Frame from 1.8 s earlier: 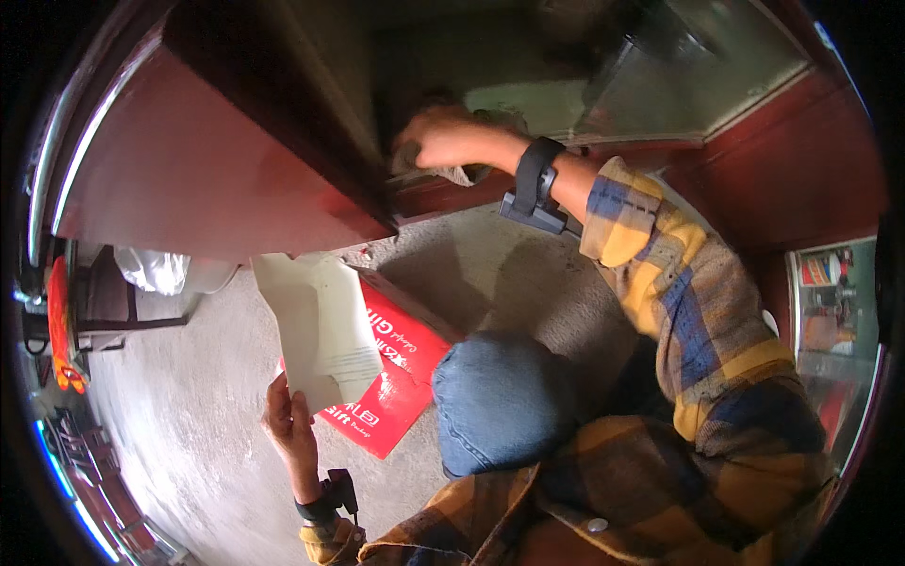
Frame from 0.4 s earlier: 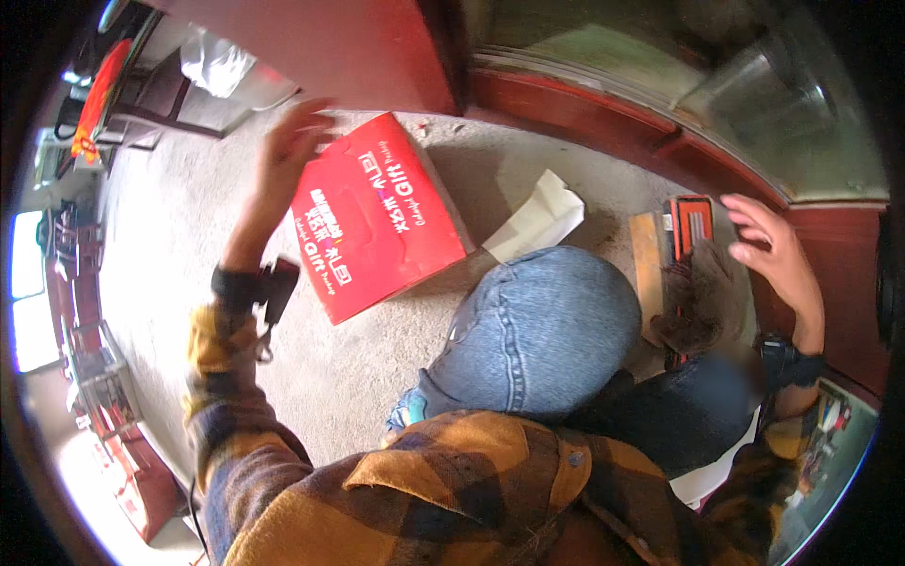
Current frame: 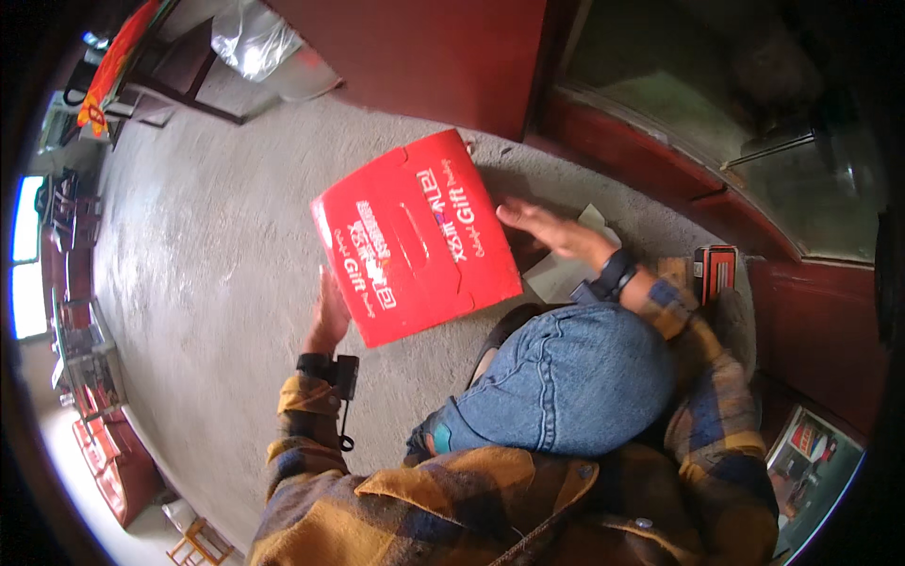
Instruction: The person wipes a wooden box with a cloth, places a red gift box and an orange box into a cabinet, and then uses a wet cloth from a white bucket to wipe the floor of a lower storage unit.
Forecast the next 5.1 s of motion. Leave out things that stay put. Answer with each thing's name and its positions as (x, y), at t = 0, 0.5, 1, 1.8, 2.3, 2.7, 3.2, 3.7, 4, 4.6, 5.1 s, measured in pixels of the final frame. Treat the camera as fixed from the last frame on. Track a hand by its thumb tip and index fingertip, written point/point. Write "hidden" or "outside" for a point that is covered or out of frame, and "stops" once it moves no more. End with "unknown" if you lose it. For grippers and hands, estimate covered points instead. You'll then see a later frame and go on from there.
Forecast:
red gift box: (417, 236) (395, 267) (497, 279) (768, 166) (723, 160) (708, 152) (707, 135) (726, 114) (724, 77) (715, 85) (721, 90)
left hand: (333, 276)/(347, 261) (302, 303)/(324, 285) (306, 341)/(344, 309) (546, 96)/(581, 101) (558, 113)/(576, 108) (561, 117)/(559, 85) (547, 97)/(549, 68) (639, 82)/(582, 11) (624, 21)/(605, 4) (610, 51)/(595, 6) (614, 83)/outside
right hand: (500, 211)/(506, 202) (490, 301)/(462, 235) (637, 388)/(614, 218) (756, 312)/(813, 182) (737, 335)/(793, 203) (732, 346)/(771, 206) (732, 253)/(742, 194) (753, 214)/(743, 185) (772, 173)/(765, 154) (771, 192)/(746, 162) (770, 179)/(766, 153)

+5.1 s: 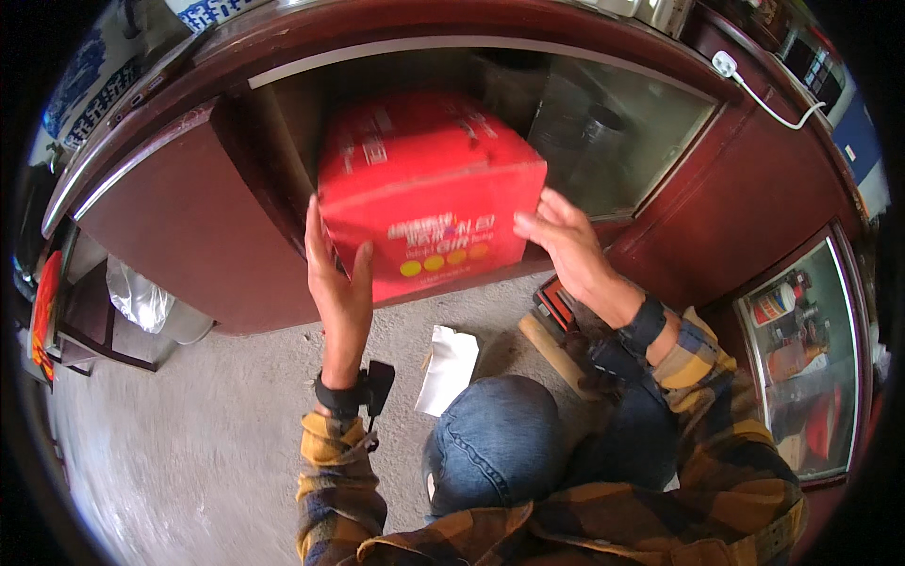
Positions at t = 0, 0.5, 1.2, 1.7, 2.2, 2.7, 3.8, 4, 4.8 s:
red gift box: (428, 198) (427, 177) (403, 140) (385, 159) stops
grey-brown cloth: hidden hidden hidden (596, 336) (686, 287) (631, 337) hidden hidden (622, 353)
orange and black box: (560, 306) (560, 306) (560, 306) (560, 306) (598, 337) (574, 345) (359, 426) (363, 433) (402, 421)
wooden box: (556, 357) (556, 357) (556, 357) (556, 357) (556, 357) (556, 357) (566, 344) (535, 329) (450, 175)
left hand: (370, 246)/(315, 197) (432, 261)/(408, 216) (410, 194)/(394, 158) (533, 338)/(549, 289) (551, 346)/(614, 317) (523, 363)/(582, 316) (358, 473)/(331, 418) (367, 478)/(335, 433) (423, 229)/(463, 207)
right hand: (520, 215)/(515, 196) (484, 252)/(486, 236) (465, 211)/(445, 197) (608, 355)/(608, 302) (698, 282)/(695, 264) (614, 335)/(623, 297) (599, 338)/(583, 292) (586, 317)/(551, 269) (458, 176)/(489, 114)

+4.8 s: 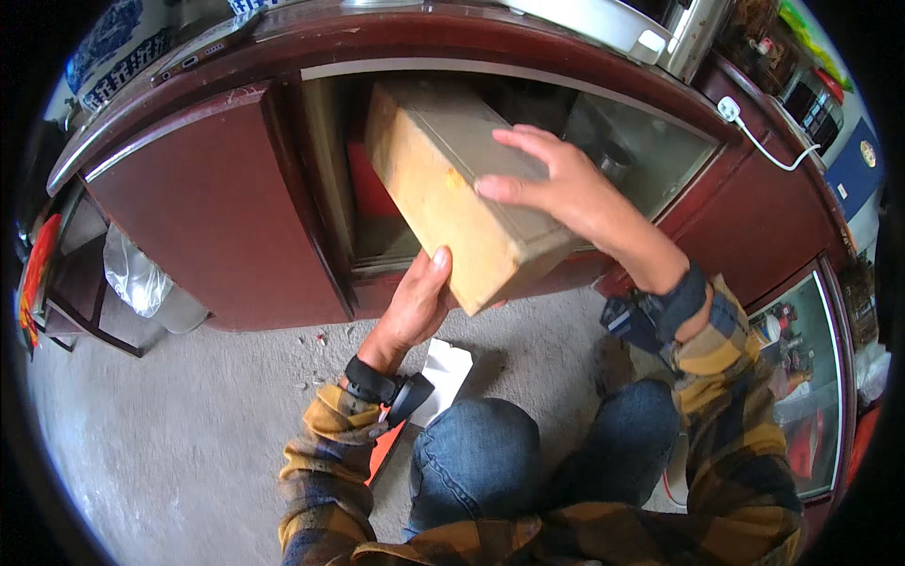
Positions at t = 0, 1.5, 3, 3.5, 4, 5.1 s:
grey-brown cloth: (617, 365) (625, 360) (435, 342) (518, 268) (419, 328) (515, 249)
wooden box: (467, 191) (393, 221) (484, 281) (448, 312) (433, 287) (430, 309)
left hand: (438, 239)/(473, 223) (346, 286)/(369, 272) (397, 334)/(438, 323) (385, 349)/(420, 333) (390, 343)/(413, 323) (383, 336)/(406, 321)
right hand: (481, 191)/(507, 138) (592, 370)/(601, 343) (447, 365)/(427, 339) (492, 223)/(498, 192) (431, 324)/(420, 298) (469, 230)/(476, 197)

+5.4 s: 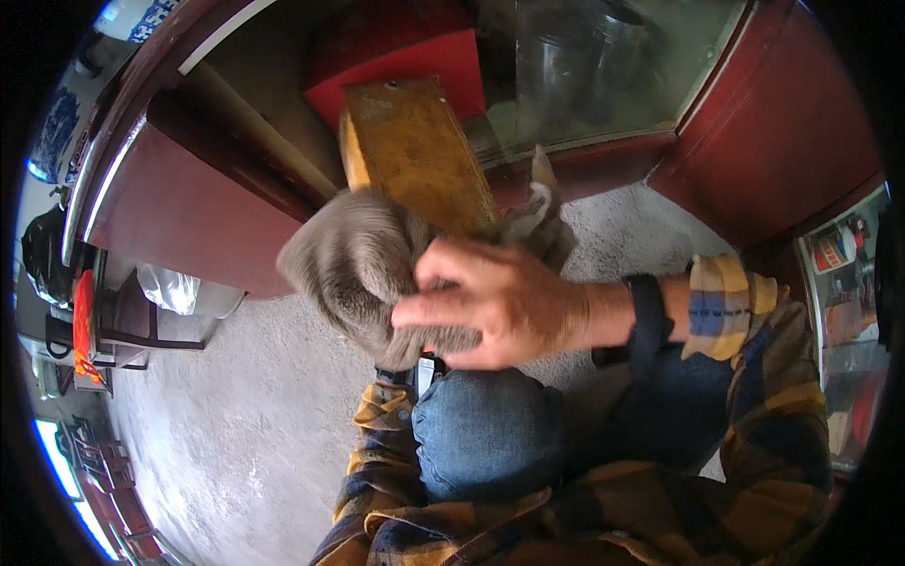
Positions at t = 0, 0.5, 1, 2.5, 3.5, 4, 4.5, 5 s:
grey-brown cloth: (375, 269) (462, 155) (473, 147) (532, 292) (538, 269) (594, 260) (590, 251) (573, 252)
orange and black box: (425, 367) (425, 367) (425, 367) (425, 367) (425, 367) (425, 367) (404, 389) (367, 144)
wooden box: (413, 170) (399, 192) (387, 201) (346, 57) (309, 49) (307, 46) (306, 41) (304, 36)
left hand: (363, 275)/(403, 251) (368, 256)/(407, 231) (364, 256)/(410, 226) (312, 79)/(346, 54) (337, 81)/(322, 67) (417, 435)/(369, 387) (410, 445)/(368, 402) (384, 204)/(312, 140)
right hand: (440, 329)/(399, 298) (466, 201)/(461, 153) (468, 139)/(463, 109) (563, 270)/(541, 258) (555, 259)/(539, 246) (619, 232)/(607, 216) (612, 231)/(601, 213) (595, 229)/(581, 210)

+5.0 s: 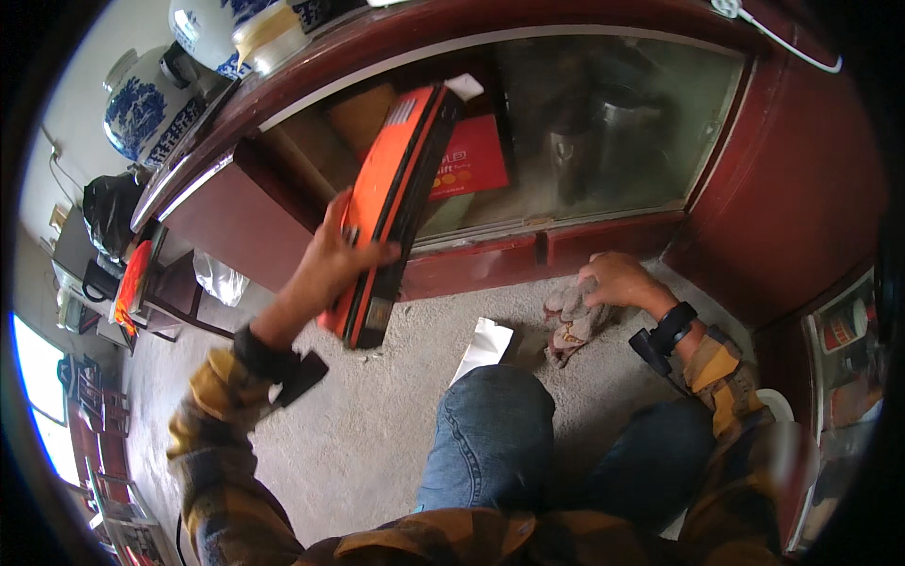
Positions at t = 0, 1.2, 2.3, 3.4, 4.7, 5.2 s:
orange and black box: (392, 212) (448, 136) (448, 127) (445, 139) (437, 98) (448, 88)
left hand: (399, 258)/(359, 198) (483, 115)/(481, 91) (461, 91)/(465, 80) (481, 94)/(463, 78) (423, 86)/(417, 78) (434, 60)/(430, 55)
right hand: (594, 301)/(586, 283) (595, 300)/(585, 282) (578, 305)/(571, 289) (581, 309)/(572, 296) stops

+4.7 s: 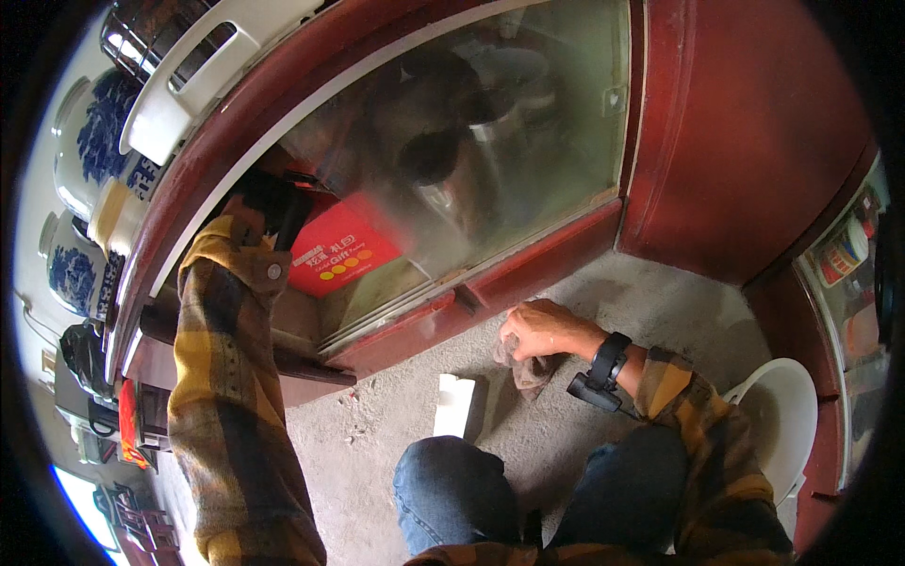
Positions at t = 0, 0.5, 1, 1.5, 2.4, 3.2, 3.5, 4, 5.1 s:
white paper packet: (454, 406) (454, 406) (454, 406) (390, 380) (260, 180) (260, 180) (260, 180) (260, 180) hidden
grey-brown cloth: (526, 362) (526, 364) (528, 326) (531, 333) (549, 336) (550, 352) (556, 353) stops
orange and black box: (300, 187) (307, 172) (314, 156) (322, 141) hidden hidden hidden hidden hidden
small round plastic container: (119, 216) (119, 216) (119, 216) (119, 216) (119, 216) (333, 272) (342, 159) (364, 158) (189, 229)
white plastic basin with handles: (205, 71) (205, 71) (205, 71) (205, 71) (205, 71) (205, 71) (205, 71) (205, 71) (244, 14)
left hand: (283, 180)/(279, 171) (294, 139)/(291, 134) (427, 369)/(406, 350) (395, 404)/(377, 381) (186, 278)/(170, 267) (357, 280)/(299, 252) (345, 152)/(303, 149) (370, 162)/(347, 143) (125, 175)/(69, 156)
right hand: (525, 352)/(512, 340) (525, 349)/(514, 338) (536, 312)/(525, 286) (545, 311)/(535, 288) (563, 315)/(552, 290) (564, 337)/(553, 312) stops

